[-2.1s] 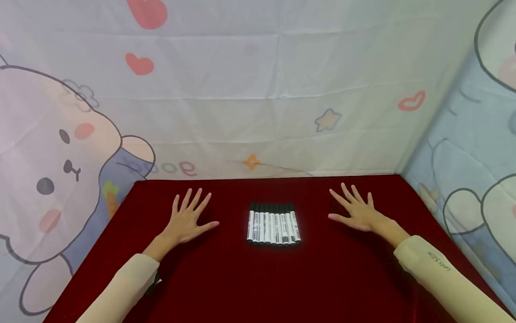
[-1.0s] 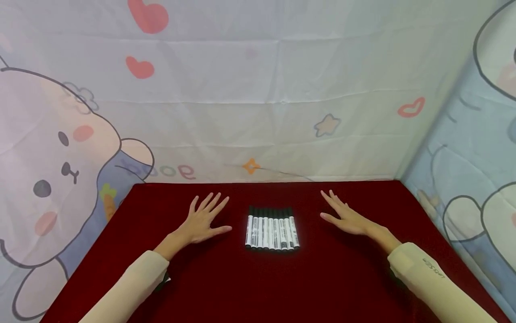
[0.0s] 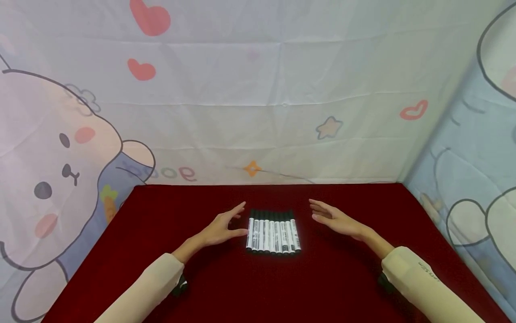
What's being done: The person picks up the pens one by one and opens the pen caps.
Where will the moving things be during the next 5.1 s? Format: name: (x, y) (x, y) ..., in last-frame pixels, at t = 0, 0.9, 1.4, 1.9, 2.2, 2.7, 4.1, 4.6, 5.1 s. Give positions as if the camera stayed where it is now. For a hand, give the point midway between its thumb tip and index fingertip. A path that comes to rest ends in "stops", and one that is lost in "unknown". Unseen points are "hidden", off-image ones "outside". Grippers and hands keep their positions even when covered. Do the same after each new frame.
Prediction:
white marker pen: (250, 233) (250, 233) (249, 235) (240, 233) (237, 229) (246, 224) (264, 234) (265, 238) (268, 242)
black pen cap: (252, 214) (252, 214) (252, 215) (249, 214) (249, 209) (265, 214) (283, 232) (285, 238) (287, 241)
left hand: (245, 212) (249, 216) (248, 220) (242, 222) (240, 217) (250, 218) (264, 228) (270, 234) (272, 238)
right hand: (307, 205) (299, 210) (300, 212) (301, 214) (301, 216) (294, 218) (278, 228) (278, 236) (285, 240)

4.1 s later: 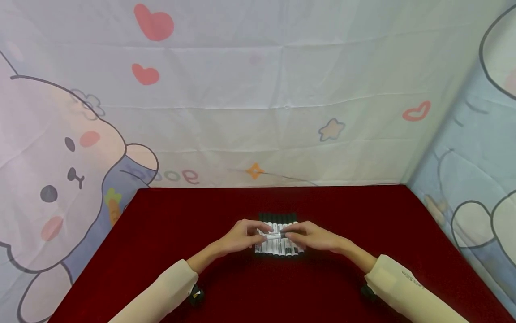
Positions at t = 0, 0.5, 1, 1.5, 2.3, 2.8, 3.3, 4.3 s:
white marker pen: (267, 236) (267, 240) (271, 244) (275, 239) (272, 233) (271, 225) (240, 216) (252, 228)
black pen cap: (285, 234) (287, 240) (290, 243) (292, 239) (291, 233) (288, 224) (322, 212) (308, 216)
left hand: (267, 231) (273, 236) (275, 240) (277, 236) (276, 228) (276, 223) (244, 213) (254, 220)
right hand: (281, 231) (281, 239) (288, 242) (290, 237) (285, 230) (284, 224) (314, 210) (304, 216)

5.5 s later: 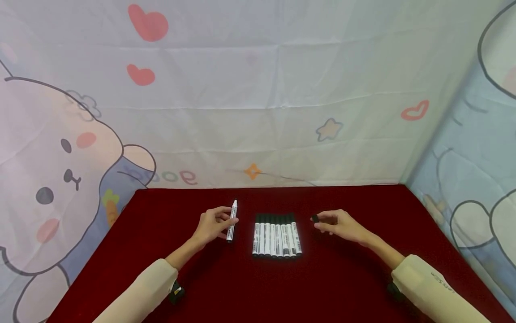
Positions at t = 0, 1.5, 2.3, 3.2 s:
white marker pen: (232, 222) (221, 214) (221, 215) hidden
left hand: (235, 211) (224, 206) (222, 205) unknown

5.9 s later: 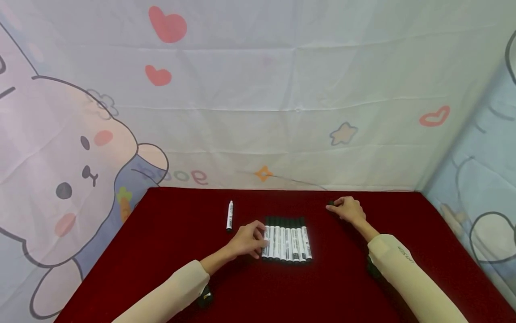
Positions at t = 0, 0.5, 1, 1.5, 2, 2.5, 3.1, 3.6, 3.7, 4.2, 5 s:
white marker pen: (266, 241) (265, 242) (256, 246) (253, 241) (262, 241) (272, 244) (276, 246) (278, 248) (278, 248) (278, 250) (279, 243)
black pen cap: (268, 221) (267, 222) (266, 226) (272, 227) (284, 236) (293, 242) (295, 246) (297, 250) (297, 249) (296, 252) (297, 246)
left hand: (265, 233) (264, 234) (257, 239) (254, 235) (261, 235) (268, 238) (271, 240) (276, 242) (278, 243) (282, 246) (280, 241)
right hand: (325, 203) (326, 204) (337, 211) (333, 220) (311, 229) (295, 237) (292, 243) (292, 248) (292, 248) (289, 251) (292, 246)

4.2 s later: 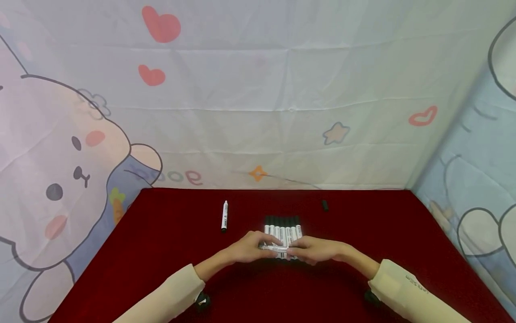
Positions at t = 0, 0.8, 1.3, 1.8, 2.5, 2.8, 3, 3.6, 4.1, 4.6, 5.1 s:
white marker pen: (273, 249) (274, 242) (275, 242) (253, 235) (253, 244) (255, 245) (255, 243) (248, 235) (238, 229) (223, 217) (219, 215)
black pen cap: (290, 250) (291, 245) (293, 244) (327, 219) (312, 234) (313, 233) (313, 235) (312, 237) stops
left hand: (277, 245) (275, 239) (275, 240) (252, 229) (260, 237) (260, 237) (259, 236) (253, 220) (242, 215) (227, 205) (222, 203)
right hand: (284, 249) (287, 244) (289, 244) (316, 222) (303, 233) (305, 233) (305, 234) (306, 237) stops

